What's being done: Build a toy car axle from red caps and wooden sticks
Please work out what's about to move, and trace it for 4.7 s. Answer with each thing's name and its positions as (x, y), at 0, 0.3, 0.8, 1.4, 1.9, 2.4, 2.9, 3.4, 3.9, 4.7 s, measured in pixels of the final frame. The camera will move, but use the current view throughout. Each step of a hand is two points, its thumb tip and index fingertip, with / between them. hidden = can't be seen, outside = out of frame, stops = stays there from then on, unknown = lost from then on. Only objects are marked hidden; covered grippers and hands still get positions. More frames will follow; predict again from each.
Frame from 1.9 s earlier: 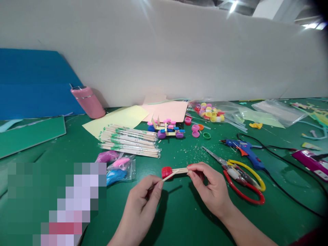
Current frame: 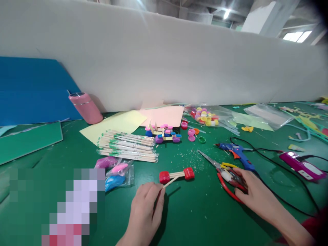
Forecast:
thin wooden stick: (168, 184) (164, 182) (162, 168) (160, 167) (164, 168) (168, 169) (171, 161) (171, 143) (167, 144) (173, 142)
scissors with red and yellow handles: (225, 175) (230, 176) (220, 188) (209, 202) (221, 182) (223, 180) stops
left hand: (163, 192)/(167, 192) (161, 188)/(165, 190) (161, 174)/(163, 180) (160, 172)/(162, 176) (162, 174)/(164, 177) (166, 175)/(169, 180) (170, 167)/(173, 172) (171, 150)/(175, 152) (169, 145)/(171, 148) (162, 140)/(162, 140)
right hand: (236, 186)/(233, 171) (238, 184)/(234, 174) (219, 199)/(215, 181) (205, 212)/(204, 188) (221, 188)/(225, 175) (199, 175)/(194, 169) (178, 154)/(174, 155) (173, 143)/(169, 143) (170, 142)/(166, 144) (173, 140)/(172, 145)

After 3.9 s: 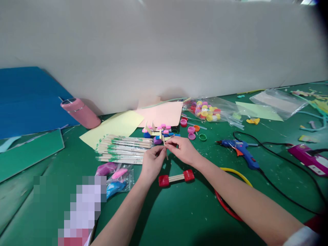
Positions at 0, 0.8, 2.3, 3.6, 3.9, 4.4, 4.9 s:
thin wooden stick: (165, 148) (171, 144) (172, 147) (170, 148) (169, 147) (172, 149) (180, 150)
left hand: (166, 149)/(170, 150) (160, 143)/(160, 142) (166, 144)/(165, 147) (166, 144)/(166, 147) (166, 145)/(164, 148) (166, 145)/(165, 147) (158, 144)/(159, 138)
right hand: (167, 145)/(164, 148) (171, 143)/(171, 147) (170, 145)/(170, 150) (169, 145)/(165, 144) (170, 146)/(166, 145) (173, 148)/(168, 145) (183, 151)/(177, 146)

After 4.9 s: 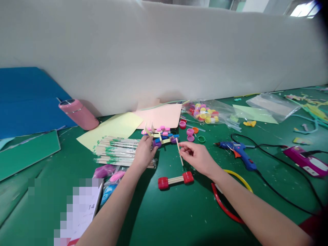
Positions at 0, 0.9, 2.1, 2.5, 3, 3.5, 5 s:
thin wooden stick: (179, 152) (174, 176) (156, 177) (159, 180) (167, 186) (168, 187) (172, 190)
scissors with red and yellow handles: (222, 187) (222, 187) (231, 189) (208, 219) (197, 216) (196, 219) (200, 220)
left hand: (158, 146)/(159, 140) (171, 178)/(172, 190) (154, 183)/(158, 184) (156, 187)/(161, 189) (164, 193)/(168, 198) (164, 194)/(168, 202) (167, 194)/(167, 207)
right hand: (182, 153)/(176, 148) (174, 181)/(169, 171) (233, 200)/(228, 181) (212, 242)/(202, 198) outside/(192, 195) outside/(190, 201) (202, 226)/(195, 207)

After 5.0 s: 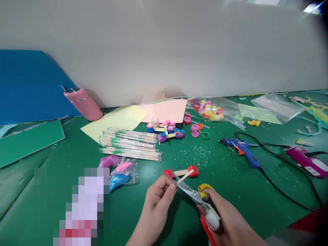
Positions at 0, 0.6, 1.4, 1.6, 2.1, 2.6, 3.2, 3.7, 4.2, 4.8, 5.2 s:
left hand: (175, 184)/(175, 197) (176, 184)/(177, 194) (176, 183)/(176, 194) (174, 184)/(174, 196) (176, 182)/(177, 193) (175, 182)/(179, 192) (177, 183)/(179, 193) (178, 184)/(181, 193) (176, 184)/(178, 194) (177, 184)/(179, 193) (176, 185)/(178, 195)
right hand: (207, 216)/(200, 199) (206, 217)/(203, 208) (205, 212)/(204, 209) (207, 215)/(202, 205) (206, 215)/(205, 211) (207, 215)/(204, 205) (207, 216)/(203, 203) (206, 216)/(207, 210) (204, 220)/(205, 210) (205, 221)/(205, 206) (206, 224)/(204, 206)

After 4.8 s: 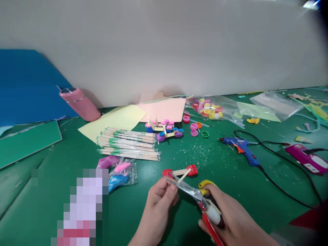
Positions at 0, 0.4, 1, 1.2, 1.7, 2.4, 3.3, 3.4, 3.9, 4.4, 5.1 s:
thin wooden stick: (179, 181) (179, 183) (180, 182) (180, 183) (181, 183) (178, 178) (186, 188) (186, 188) (177, 178) (178, 177) (182, 182)
scissors with red and yellow handles: (207, 206) (207, 208) (207, 210) (207, 209) (208, 211) (229, 178) (233, 179) stops
left hand: (176, 184)/(178, 193) (175, 185)/(177, 196) (176, 185)/(178, 199) (175, 186)/(178, 197) (177, 184)/(179, 195) (177, 181)/(180, 187) (184, 193)/(187, 197) (184, 192)/(187, 196) (174, 183)/(179, 183) (172, 181)/(177, 177) (181, 187)/(186, 195)
right hand: (205, 221)/(204, 205) (206, 223)/(204, 205) (205, 217)/(204, 210) (204, 223)/(205, 210) (202, 221)/(205, 211) (231, 184)/(235, 172) (193, 192)/(188, 192) (192, 191)/(187, 192) (181, 183)/(181, 194) (186, 181)/(181, 186) (183, 185)/(184, 190)

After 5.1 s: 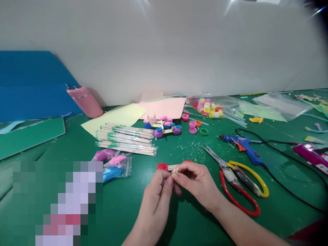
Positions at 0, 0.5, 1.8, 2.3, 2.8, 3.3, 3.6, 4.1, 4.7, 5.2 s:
thin wooden stick: (174, 174) (175, 175) (174, 175) (171, 174) (172, 175) (170, 173) (169, 173) (165, 176) (166, 176) (168, 181)
scissors with red and yellow handles: (229, 174) (229, 174) (229, 174) (229, 174) (231, 175) (230, 185) (213, 201) (211, 207) (210, 207) (214, 214)
left hand: (173, 178)/(178, 187) (176, 179)/(179, 187) (179, 179)/(179, 187) (174, 176)/(171, 183) (173, 177)/(173, 183) (169, 174)/(169, 182) (168, 174)/(168, 183) (168, 174)/(167, 189) (170, 175)/(169, 188) (172, 181)/(174, 188)
right hand: (173, 175)/(175, 181) (174, 175)/(178, 179) (174, 174)/(178, 181) (237, 169)/(235, 160) (245, 192)/(241, 172) (229, 198)/(225, 177) (214, 224)/(206, 185) (208, 233)/(203, 187) (208, 236)/(203, 186) (208, 233)/(205, 208)

